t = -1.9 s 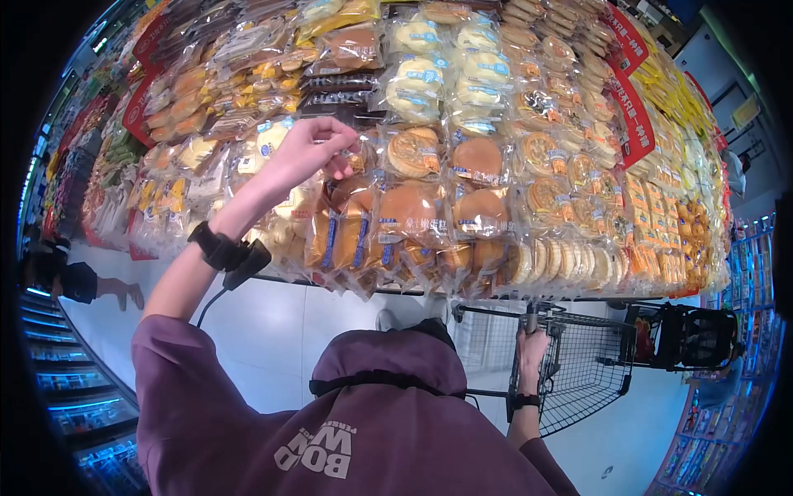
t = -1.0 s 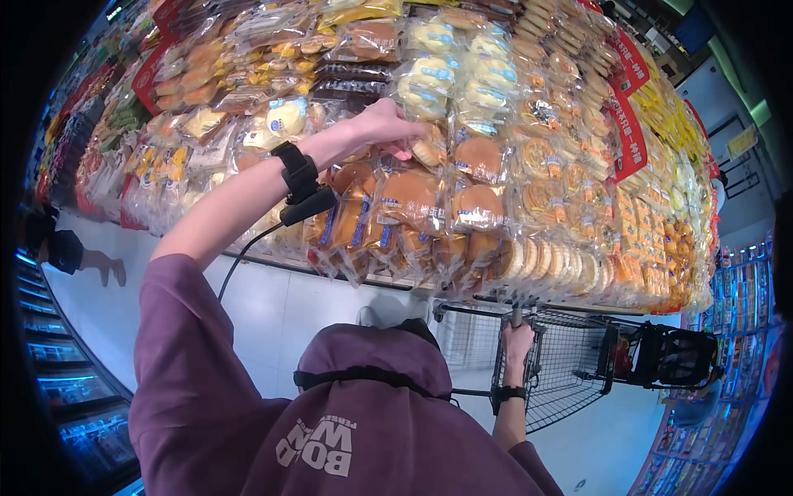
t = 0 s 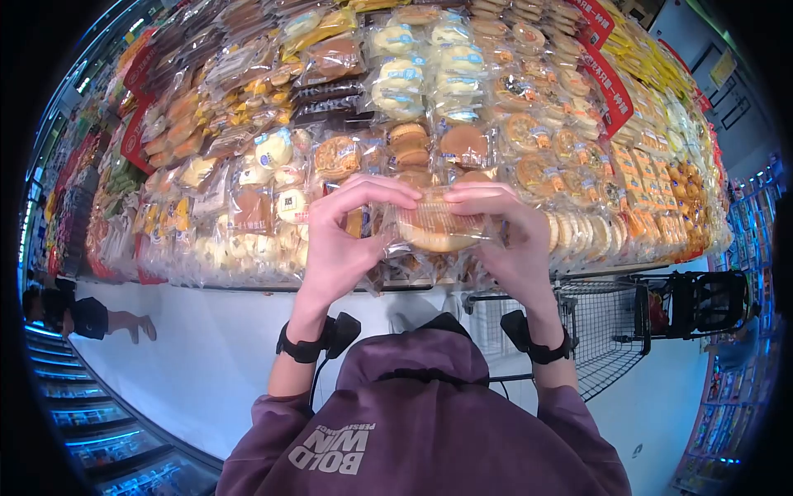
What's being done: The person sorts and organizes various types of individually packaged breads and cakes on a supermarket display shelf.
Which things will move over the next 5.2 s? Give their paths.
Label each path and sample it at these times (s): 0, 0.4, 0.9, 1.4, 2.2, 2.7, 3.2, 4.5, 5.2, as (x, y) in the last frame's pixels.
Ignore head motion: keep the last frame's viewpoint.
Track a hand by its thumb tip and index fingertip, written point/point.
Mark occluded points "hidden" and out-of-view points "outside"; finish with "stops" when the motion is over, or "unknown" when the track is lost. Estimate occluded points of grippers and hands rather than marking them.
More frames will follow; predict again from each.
round nut tart in clear wrapper: (439, 221) (439, 226) (426, 208) (437, 206) (439, 224) (429, 224) (411, 226) (604, 174) (604, 165)
left hand: (397, 232)/(409, 206) (406, 232)/(411, 201) (419, 218)/(408, 178) (410, 230)/(407, 188) (432, 249)/(416, 193) (430, 244)/(418, 207) (397, 250)/(400, 229) (589, 220)/(601, 190) (573, 197)/(584, 172)
right hand: (463, 230)/(455, 207) (470, 229)/(461, 203) (491, 215)/(491, 186) (448, 231)/(463, 194) (436, 250)/(445, 209) (446, 233)/(459, 198) (462, 228)/(460, 197) (600, 182)/(596, 182) (592, 196)/(595, 176)

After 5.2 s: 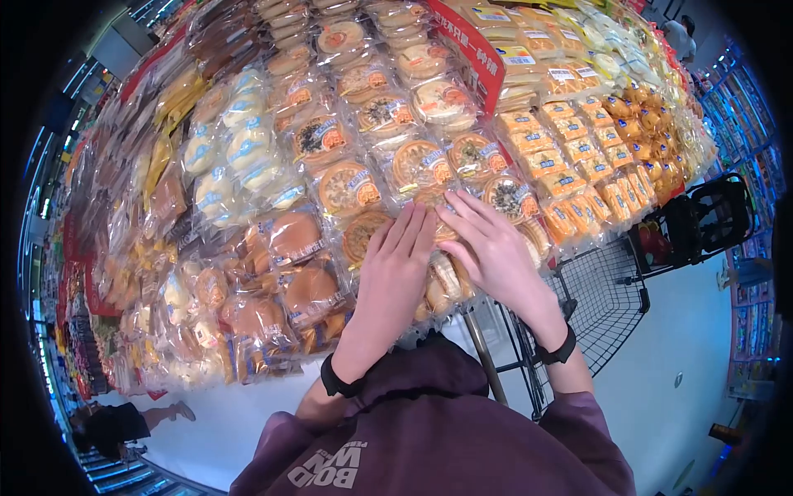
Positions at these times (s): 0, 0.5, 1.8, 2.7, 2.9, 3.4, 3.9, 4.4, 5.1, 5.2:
round nut tart in clear wrapper: (435, 208) (411, 217) hidden (282, 293) stops
round nut tart in clear wrapper: hidden hidden (167, 346) (174, 379) (172, 376) (176, 360) (180, 361) (177, 354) (172, 351) (170, 351)
left hand: (420, 254)/(428, 214) (424, 288)/(408, 240) (179, 354)/(160, 338) (182, 387)/(181, 376) (183, 385)/(177, 373) (188, 360)/(181, 333) (164, 346)/(178, 319) (201, 369)/(187, 341) (186, 362)/(171, 347) (181, 362)/(172, 343)
right hand: (447, 245)/(448, 210) (443, 238)/(434, 206) (196, 350)/(156, 325) (202, 365)/(183, 371) (202, 365)/(183, 369) (193, 371)/(177, 319) (204, 356)/(180, 350) (187, 360)/(182, 333) (186, 346)/(189, 317) (182, 345)/(187, 316)

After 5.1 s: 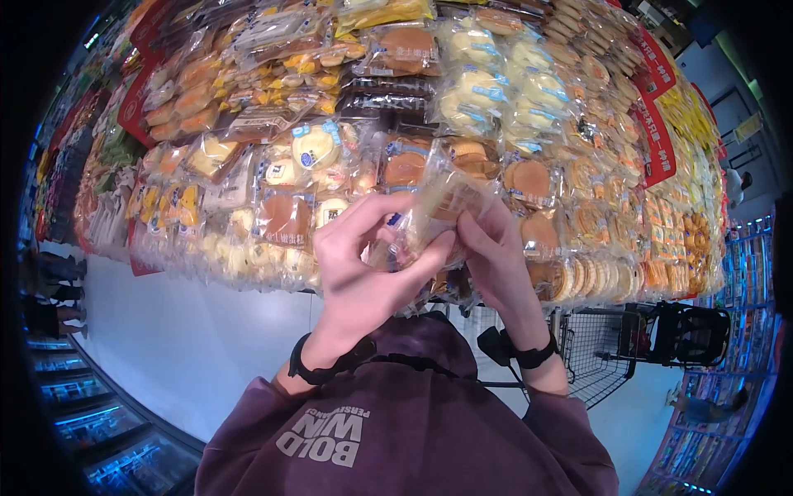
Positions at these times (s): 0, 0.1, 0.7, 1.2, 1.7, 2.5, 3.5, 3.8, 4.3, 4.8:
round nut tart in clear wrapper: (440, 211) (441, 209) (437, 225) (432, 216) (447, 212) (440, 218) (419, 215) (416, 221) (438, 235) (440, 243)
left hand: (443, 238)/(423, 204) (438, 235)/(419, 199) (412, 250)/(405, 211) (396, 244)/(424, 220) (397, 220)/(405, 191) (417, 252)/(411, 205) (418, 240)/(402, 187) (396, 221)/(381, 168) (370, 221)/(407, 185) (422, 270)/(409, 228)
right hand: (458, 216)/(448, 184) (453, 212)/(455, 180) (451, 220)/(454, 168) (482, 218)/(454, 197) (457, 223)/(465, 183) (448, 250)/(475, 196) (449, 244)/(451, 206) (457, 249)/(446, 220) (451, 254)/(466, 219) (451, 270)/(472, 236)

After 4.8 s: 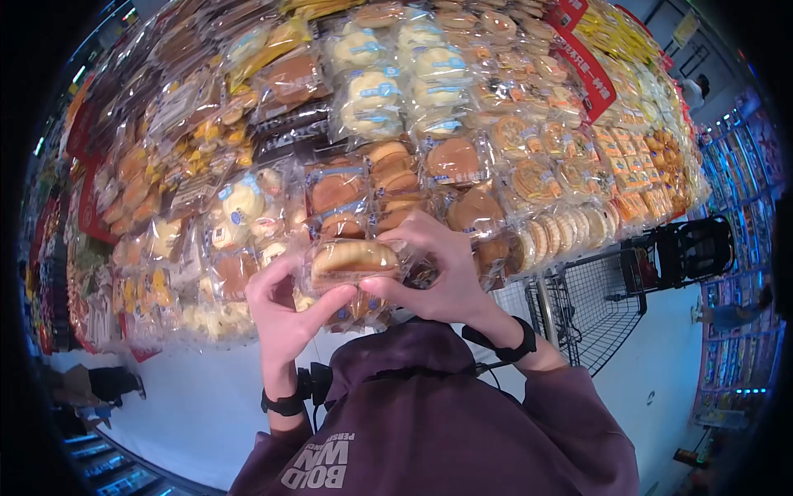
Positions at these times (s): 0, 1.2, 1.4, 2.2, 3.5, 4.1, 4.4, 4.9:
round nut tart in clear wrapper: (354, 262) (566, 238) (586, 240) (595, 142) (583, 137) hidden hidden hidden
left hand: (348, 291)/(324, 257) (539, 255)/(558, 232) (567, 251)/(589, 240) (569, 230)/(582, 217) (480, 272)/(499, 254) (346, 328)/(340, 302) (342, 320)/(345, 301) (308, 317)/(300, 286)
right hand: (370, 286)/(380, 246) (593, 275)/(579, 228) (593, 273)/(589, 217) (592, 163)/(594, 131) (586, 147)/(583, 131) (402, 270)/(366, 207) (407, 262)/(366, 210) (391, 283)/(368, 231)

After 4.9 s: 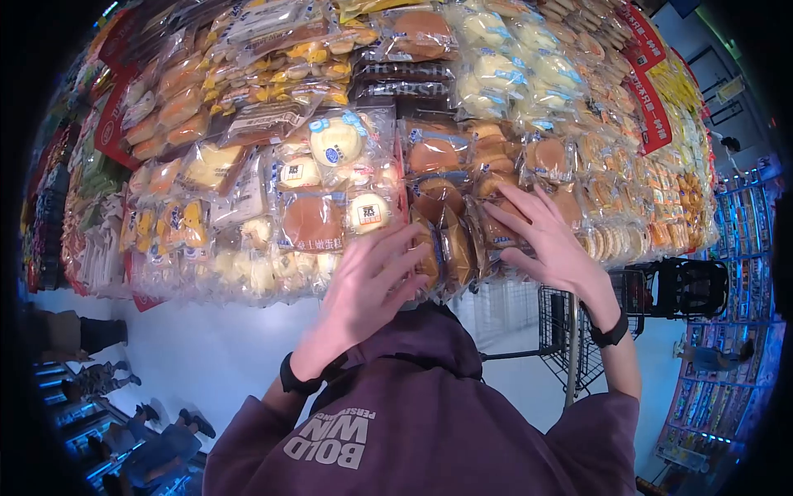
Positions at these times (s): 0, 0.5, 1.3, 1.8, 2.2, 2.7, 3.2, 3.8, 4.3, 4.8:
brown round cake in clear wrapper: (310, 221) (320, 226) (459, 215) (466, 230) (461, 216) (448, 214) (478, 228) (464, 231) (460, 240) (446, 246)
left hand: (415, 281)/(424, 245) (322, 258)/(316, 184) (445, 253)/(466, 171) (438, 242)/(437, 192) (441, 249)/(436, 196) (436, 233)/(432, 194) (438, 267)/(434, 190) (453, 267)/(447, 211) (430, 265)/(434, 214) (416, 268)/(430, 221)
right hand: (500, 258)/(490, 204) (484, 285)/(491, 218) (452, 228)/(471, 174) (456, 244)/(478, 191) (458, 251)/(474, 195) (517, 225)/(542, 185) (476, 255)/(498, 203) (467, 267)/(484, 208) (469, 273)/(486, 221) (466, 277)/(482, 229)

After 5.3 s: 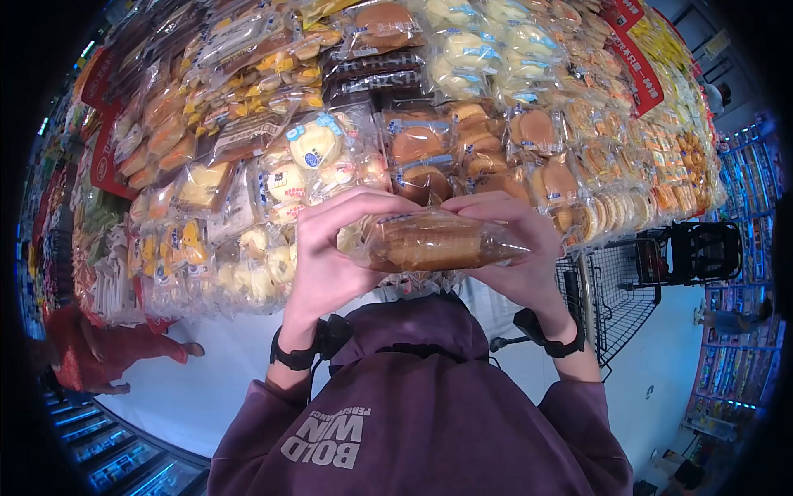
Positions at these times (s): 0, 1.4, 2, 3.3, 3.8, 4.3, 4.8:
brown round cake in clear wrapper: (429, 242) (409, 214) (417, 207) (434, 197) (473, 115) (487, 123) (466, 140)
left hand: (404, 255)/(409, 212) (410, 243)/(392, 185) (396, 242)/(384, 187) (396, 208)/(355, 152) (465, 117)/(447, 118) (468, 125)/(431, 92) (472, 159)/(462, 121)
right hand: (456, 268)/(462, 214) (449, 229)/(459, 187) (436, 250)/(447, 194) (437, 227)/(439, 182) (497, 146)/(509, 57) (510, 141)/(498, 104) (484, 157)/(474, 109)

